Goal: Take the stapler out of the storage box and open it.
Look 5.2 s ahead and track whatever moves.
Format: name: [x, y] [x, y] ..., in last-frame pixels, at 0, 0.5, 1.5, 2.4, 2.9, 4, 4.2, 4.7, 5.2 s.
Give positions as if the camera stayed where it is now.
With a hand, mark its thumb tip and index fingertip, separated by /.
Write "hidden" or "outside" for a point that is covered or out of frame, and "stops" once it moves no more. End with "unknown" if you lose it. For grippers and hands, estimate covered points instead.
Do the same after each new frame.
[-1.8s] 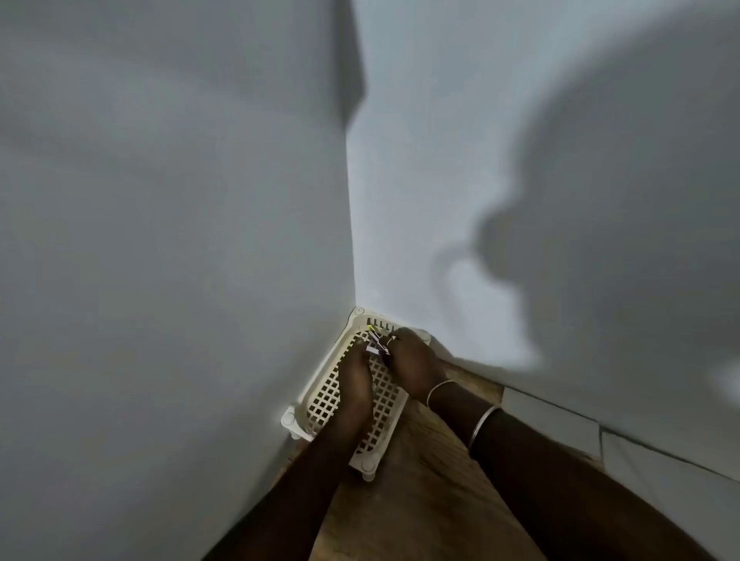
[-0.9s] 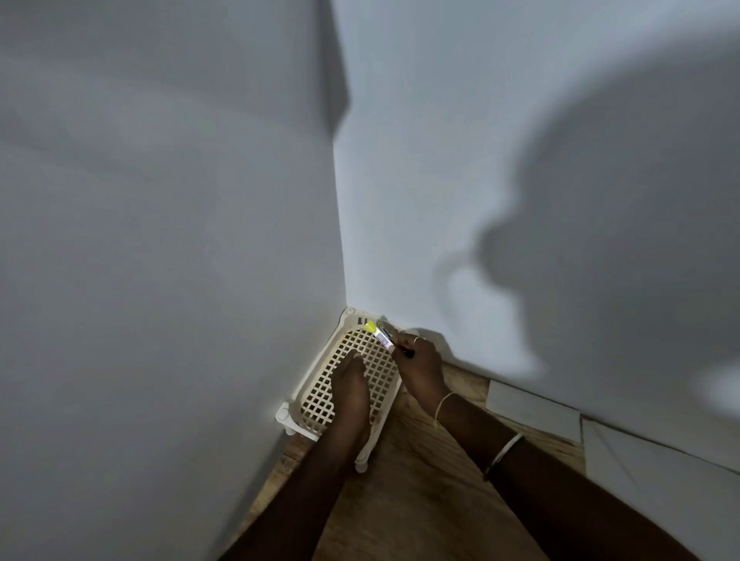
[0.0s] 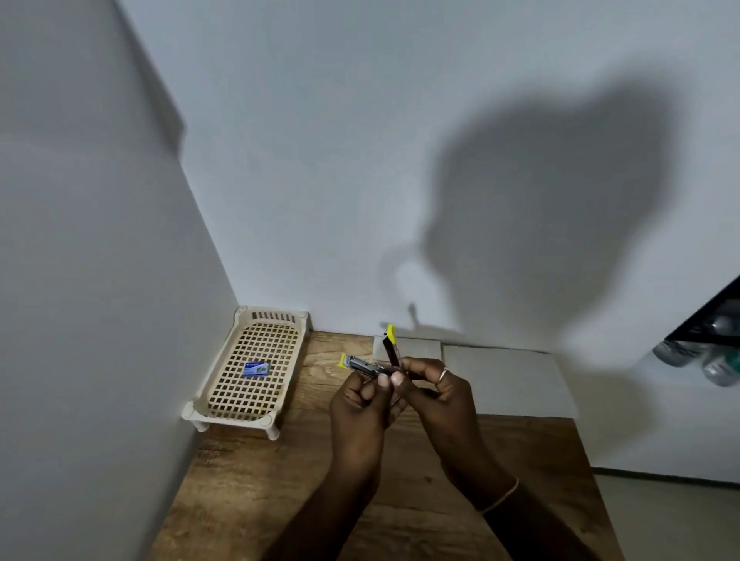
metal stapler with yellow tips: [380, 360] [430, 393] [362, 408] [373, 403] [399, 402] [400, 410] [411, 412] [414, 411] [417, 467]
left hand: [386, 378]/[394, 372] [413, 401]/[419, 395] [396, 421]/[401, 421] [407, 420]/[425, 410] [415, 419]/[429, 403] [424, 415]/[435, 397] [403, 405]/[409, 397] [396, 405]/[400, 419] [405, 475]/[397, 457]
right hand: [395, 377]/[396, 364] [425, 400]/[410, 391] [376, 401]/[356, 394] [383, 402]/[394, 403] [387, 417]/[412, 400] [415, 393]/[421, 389] [430, 390]/[424, 385] [436, 426]/[432, 404] [454, 483]/[446, 467]

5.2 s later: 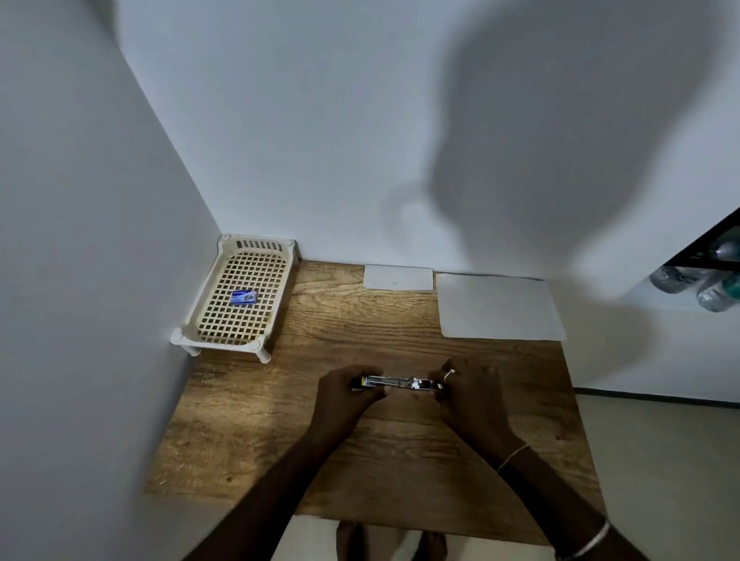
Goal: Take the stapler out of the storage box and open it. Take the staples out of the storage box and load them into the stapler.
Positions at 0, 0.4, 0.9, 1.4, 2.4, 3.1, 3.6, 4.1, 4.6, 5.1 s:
small blue staple box: [243, 297] [243, 297] [243, 297] [243, 297] [250, 293] [348, 302] [369, 308] [371, 313] [366, 315] [361, 320]
left hand: [391, 391]/[384, 376] [377, 386]/[375, 372] [373, 390]/[371, 372] [306, 332]/[299, 317] [237, 303]/[229, 284] [343, 308]/[333, 296] [357, 309]/[354, 306] [359, 313]/[356, 311] [356, 315]/[355, 312] [352, 321]/[346, 315]
right hand: [439, 398]/[432, 385] [424, 391]/[417, 381] [423, 394]/[418, 382] [368, 340]/[368, 327] [260, 298]/[263, 285] [359, 320]/[371, 288] [395, 331]/[396, 306] [412, 320]/[402, 310] [403, 325]/[396, 321] [408, 328]/[401, 326]

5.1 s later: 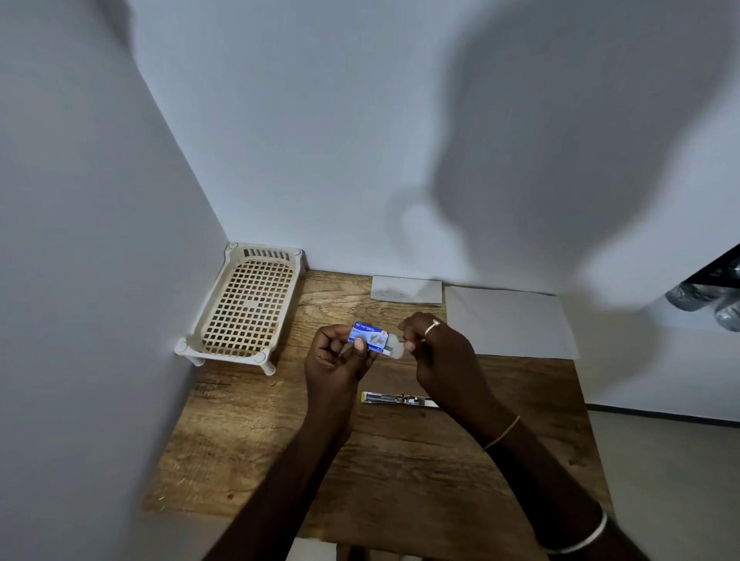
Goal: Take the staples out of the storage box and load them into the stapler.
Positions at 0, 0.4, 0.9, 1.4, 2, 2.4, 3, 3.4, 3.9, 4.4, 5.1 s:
metal stapler with yellow tips: [405, 400] [405, 400] [405, 400] [405, 400] [405, 400] [405, 400] [405, 400] [405, 400] [405, 400] [381, 400] [382, 401]
small blue staple box: [370, 338] [360, 361] [330, 429] [329, 437] hidden hidden hidden hidden hidden hidden hidden
strip of staples: hidden [389, 358] hidden hidden [384, 394] [395, 369] [383, 392] [383, 395] [386, 397] hidden hidden
left hand: [361, 339]/[354, 332] [364, 370]/[349, 351] [343, 432]/[323, 414] [347, 436]/[319, 418] [390, 392]/[391, 386] [392, 365]/[394, 372] [362, 375]/[362, 383] [360, 384]/[360, 388] [359, 386]/[359, 388] [365, 404]/[368, 390] [360, 408]/[363, 390]
right hand: [419, 347]/[412, 346] [403, 354]/[405, 354] [362, 408]/[355, 401] [377, 412]/[369, 408] [390, 393]/[395, 391] [399, 372]/[392, 366] [385, 395]/[385, 389] [379, 399]/[381, 390] [382, 399]/[383, 389] [385, 401]/[379, 393] [395, 408]/[399, 399]

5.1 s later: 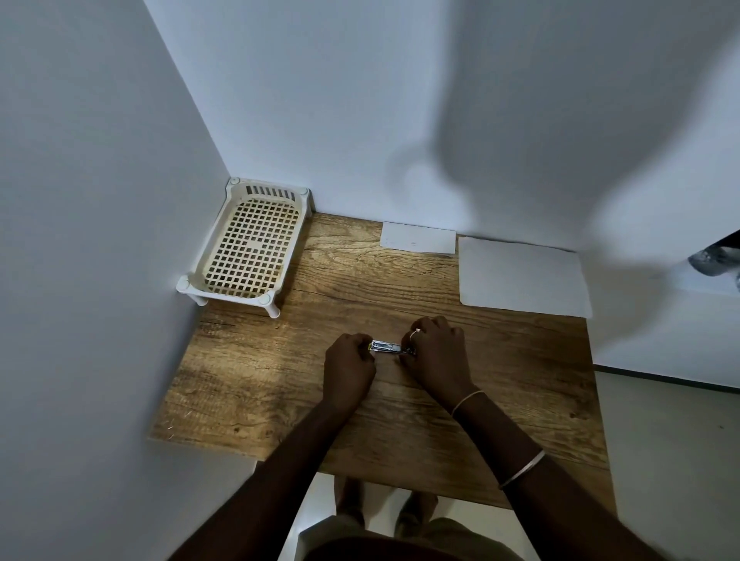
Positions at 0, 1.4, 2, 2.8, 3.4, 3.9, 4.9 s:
metal stapler with yellow tips: [390, 348] [388, 351] [415, 354] [392, 351] [394, 351] [421, 320] [440, 319]
left hand: [366, 354]/[369, 337] [364, 357]/[366, 337] [371, 359]/[370, 338] [368, 361]/[371, 340] [374, 354]/[377, 339] [405, 324]/[402, 283] [431, 332]/[428, 285]
right hand: [401, 356]/[405, 347] [392, 352]/[387, 334] [451, 368]/[450, 348] [405, 355]/[409, 348] [408, 356]/[404, 352] [415, 328]/[403, 315] [449, 312]/[429, 321]

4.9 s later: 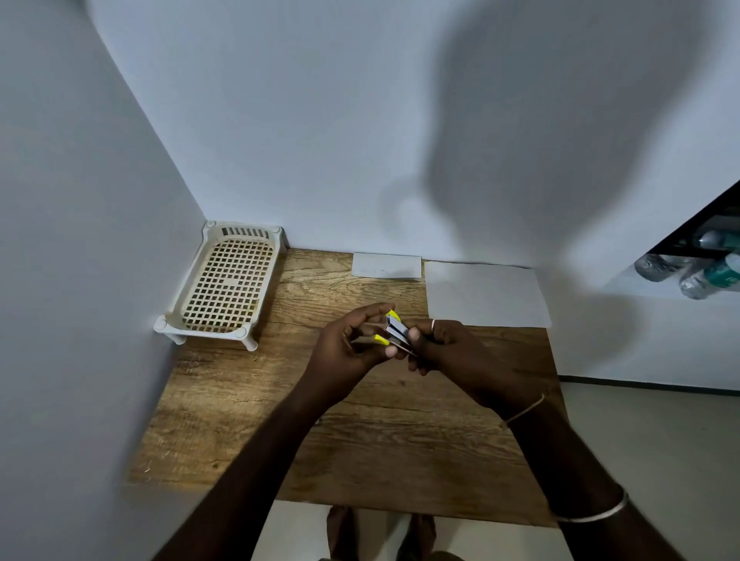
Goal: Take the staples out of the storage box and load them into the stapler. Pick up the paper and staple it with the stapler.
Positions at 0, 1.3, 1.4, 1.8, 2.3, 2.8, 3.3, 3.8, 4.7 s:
metal stapler with yellow tips: [397, 334] [416, 381] [416, 380] [420, 378] [418, 376] [418, 376] [418, 376] [418, 376] [424, 372]
left hand: [394, 349]/[388, 306] [406, 393]/[415, 369] [405, 391]/[414, 368] [409, 382]/[413, 367] [408, 389]/[409, 361] [410, 391]/[410, 353] [411, 386]/[411, 354] [409, 394]/[411, 351] [394, 331]/[386, 303]
right hand: [408, 329]/[391, 339] [422, 385]/[412, 364] [422, 384]/[413, 365] [425, 384]/[417, 364] [422, 388]/[420, 357] [420, 386]/[419, 355] [419, 384]/[419, 353] [421, 384]/[420, 354] [403, 329]/[407, 302]

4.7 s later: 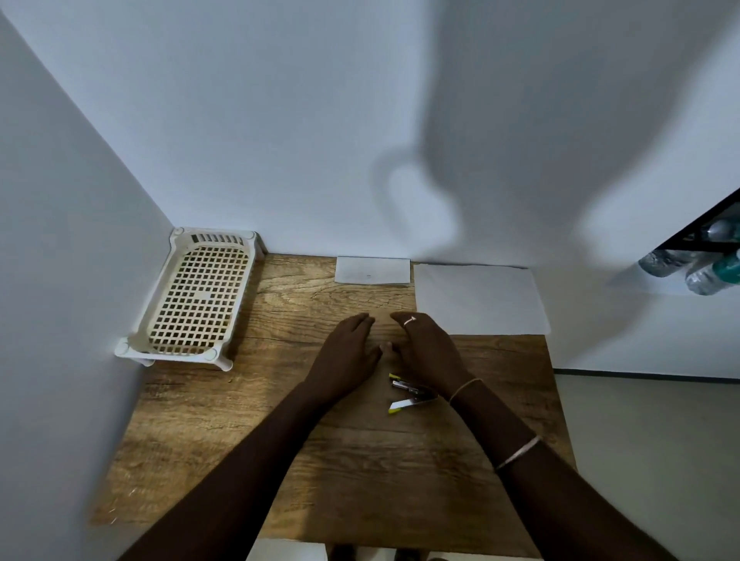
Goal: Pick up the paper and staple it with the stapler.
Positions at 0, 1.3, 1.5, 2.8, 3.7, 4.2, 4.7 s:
metal stapler with yellow tips: [409, 394] [409, 394] [409, 394] [409, 394] [404, 397] [404, 389] [394, 358]
small folded white paper: [372, 271] [367, 342] [368, 348] [381, 325] [373, 306] [372, 306] [379, 284]
left hand: [378, 348]/[370, 316] [348, 382]/[351, 354] [346, 386]/[351, 355] [349, 337]/[333, 327] [358, 318]/[356, 312] [357, 319]/[357, 314] [361, 297]/[361, 289]
right hand: [389, 345]/[393, 313] [368, 378]/[377, 361] [369, 378]/[380, 360] [423, 322]/[426, 322] [395, 421]/[407, 376] [401, 397]/[394, 383] [388, 349]/[382, 335]

